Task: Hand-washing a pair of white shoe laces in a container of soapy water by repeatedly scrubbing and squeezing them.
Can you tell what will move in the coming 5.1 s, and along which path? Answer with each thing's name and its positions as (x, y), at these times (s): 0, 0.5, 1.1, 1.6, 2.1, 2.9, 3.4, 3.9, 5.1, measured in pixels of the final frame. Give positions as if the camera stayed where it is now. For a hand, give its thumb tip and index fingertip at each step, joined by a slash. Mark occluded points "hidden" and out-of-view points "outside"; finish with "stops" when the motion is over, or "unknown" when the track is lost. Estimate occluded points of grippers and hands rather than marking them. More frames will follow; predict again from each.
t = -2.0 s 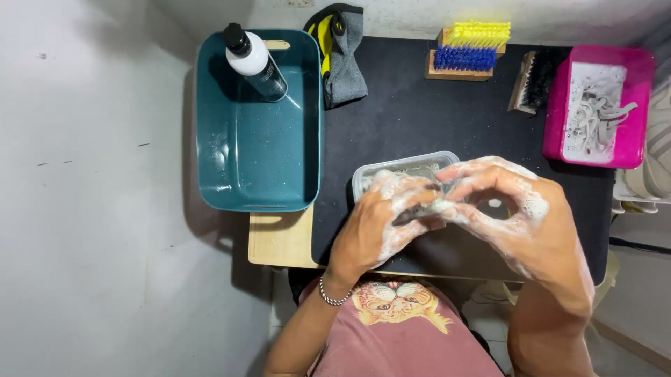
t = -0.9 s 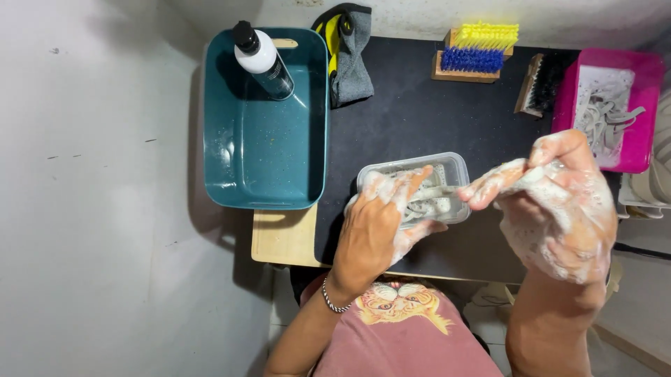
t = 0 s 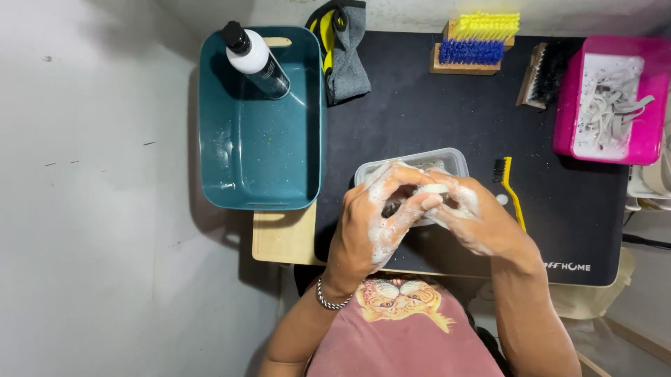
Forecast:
white shoelaces: (432, 192) (448, 191) (435, 169) (440, 176) (501, 169) (418, 187) (427, 186) (430, 186) (435, 183)
left hand: (434, 199)/(431, 189) (418, 191)/(437, 182) (432, 206)/(435, 212) (432, 211)/(428, 176) (418, 203)/(419, 199) (388, 219)/(384, 186) (419, 176)/(415, 192) (422, 178)/(414, 196) (418, 166)/(415, 190)
right hand: (426, 204)/(412, 205) (486, 179)/(471, 193) (461, 189)/(442, 167) (448, 183)/(445, 196) (530, 158)/(511, 149) (414, 203)/(428, 203) (433, 191)/(422, 175) (431, 179)/(427, 163) (426, 166)/(425, 206)

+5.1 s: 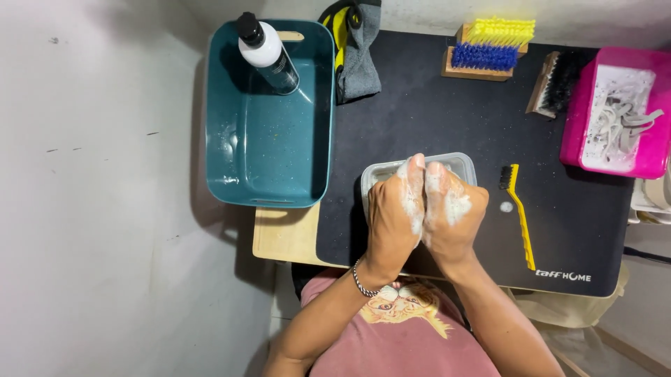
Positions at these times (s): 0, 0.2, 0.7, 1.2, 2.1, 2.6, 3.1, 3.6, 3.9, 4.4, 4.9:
white shoelaces: (442, 185) (443, 184) hidden hidden (435, 184) (478, 173) (592, 159) (454, 169) (444, 165) (484, 157) (490, 168)
left hand: (427, 167)/(422, 192) (443, 204)/(434, 218) (435, 190)/(426, 198) (429, 185)/(420, 192) (411, 177)/(428, 170) (426, 193)/(427, 205) (422, 194)/(412, 220) (430, 192)/(436, 213) (432, 195)/(444, 185) (423, 219)/(434, 193) (414, 187)/(424, 179)
right hand: (434, 168)/(431, 208) (461, 144)/(451, 184) (440, 158)/(439, 189) (419, 175)/(428, 193) (447, 191)/(445, 188) (494, 189)/(497, 156) (587, 194)/(643, 132) (446, 218)/(467, 162) (422, 201)/(445, 155) (462, 186)/(496, 152) (461, 200)/(491, 169)

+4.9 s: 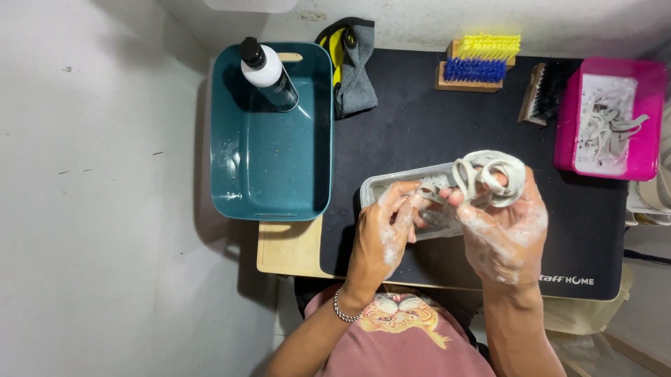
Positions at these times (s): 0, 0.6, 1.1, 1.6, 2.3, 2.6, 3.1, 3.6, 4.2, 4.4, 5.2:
white shoelaces: (488, 178) (437, 187) (464, 178) (432, 207) (415, 223) (433, 208) (436, 199) (435, 203) (429, 221) (428, 217) (433, 225)
left hand: (416, 198)/(424, 191) (439, 205)/(444, 202) (440, 211)/(438, 207) (421, 218)/(415, 196) (423, 216)/(392, 189) (433, 225)/(406, 198) (422, 212)/(404, 199) (403, 174)/(433, 187) (440, 214)/(424, 221) (427, 213)/(421, 227) (426, 220)/(406, 214)
right hand: (462, 210)/(489, 179) (416, 218)/(432, 189) (462, 185)/(469, 168) (454, 200)/(428, 228) (423, 222)/(405, 203) (444, 177)/(440, 214) (453, 170)/(448, 180) (426, 213)/(437, 196) (446, 197)/(443, 240) (441, 181)/(443, 226) (446, 200)/(447, 237)

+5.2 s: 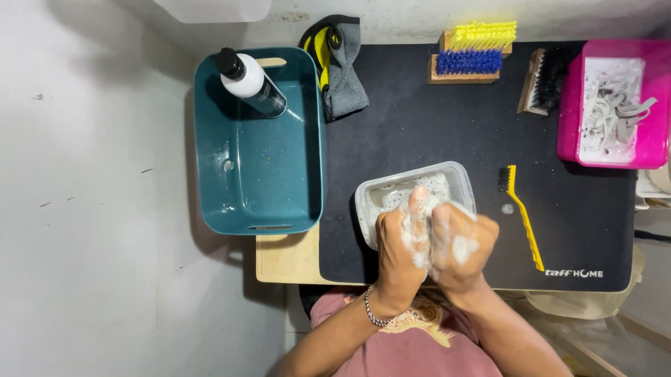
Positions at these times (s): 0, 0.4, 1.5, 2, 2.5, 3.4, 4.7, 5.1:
white shoelaces: (430, 230) (429, 226) (425, 210) (427, 209) (425, 211) (431, 215) (436, 218) (431, 219)
left hand: (424, 223)/(403, 217) (421, 223)/(404, 216) (418, 201)/(413, 235) (420, 205)/(415, 245) (414, 204)/(413, 240) (422, 200)/(429, 209) (428, 212)/(430, 238) (422, 204)/(416, 243)
right hand: (440, 209)/(444, 245) (425, 198)/(430, 240) (432, 173)/(446, 212) (434, 176)/(449, 215) (433, 179)/(445, 217) (445, 195)/(450, 235) (442, 187)/(452, 225) (440, 182)/(451, 219)

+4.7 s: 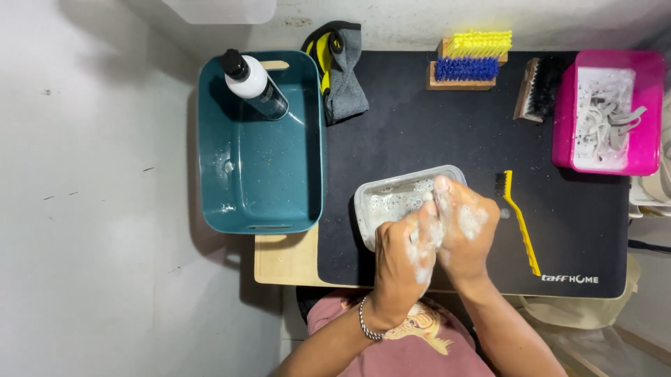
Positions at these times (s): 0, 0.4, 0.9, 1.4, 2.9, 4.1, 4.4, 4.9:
white shoelaces: (436, 217) (431, 218) (413, 213) (419, 213) (421, 220) (439, 214) (423, 221) (424, 225)
left hand: (428, 211)/(430, 238) (422, 204)/(416, 243) (377, 189)/(410, 195) (372, 184)/(407, 195) (401, 196)/(412, 193) (434, 198)/(441, 200) (421, 190)/(426, 202) (420, 198)/(417, 220)
right hand: (441, 186)/(451, 223) (440, 181)/(450, 217) (444, 214)/(451, 191) (436, 204)/(438, 203) (427, 198)/(430, 200) (440, 178)/(445, 202) (427, 215)/(434, 243) (435, 203)/(430, 235)

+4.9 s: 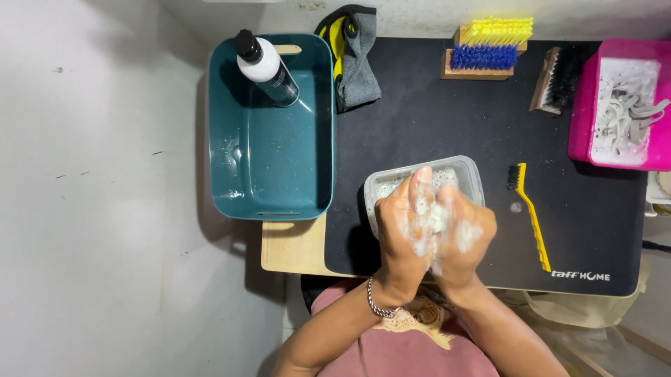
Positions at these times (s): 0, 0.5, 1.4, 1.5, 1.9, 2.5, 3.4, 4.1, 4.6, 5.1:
white shoelaces: (435, 217) (425, 201) (429, 205) (427, 206) (430, 187) (449, 210) (426, 193) (445, 179) (465, 181) (436, 180)
left hand: (432, 189)/(428, 211) (434, 188)/(413, 161) (405, 165)/(417, 190) (411, 171)/(413, 180) (421, 183)/(418, 191) (425, 201)/(410, 173) (388, 166)/(405, 169) (442, 203)/(435, 177) (455, 192)/(447, 195) (435, 186)/(432, 187)
right hand: (447, 195)/(440, 228) (437, 198)/(445, 237) (416, 217)/(425, 194) (418, 211)/(419, 202) (445, 198)/(441, 194) (435, 210)/(442, 252) (417, 198)/(438, 191) (459, 180)/(467, 164) (486, 173)/(498, 155) (447, 204)/(459, 159)

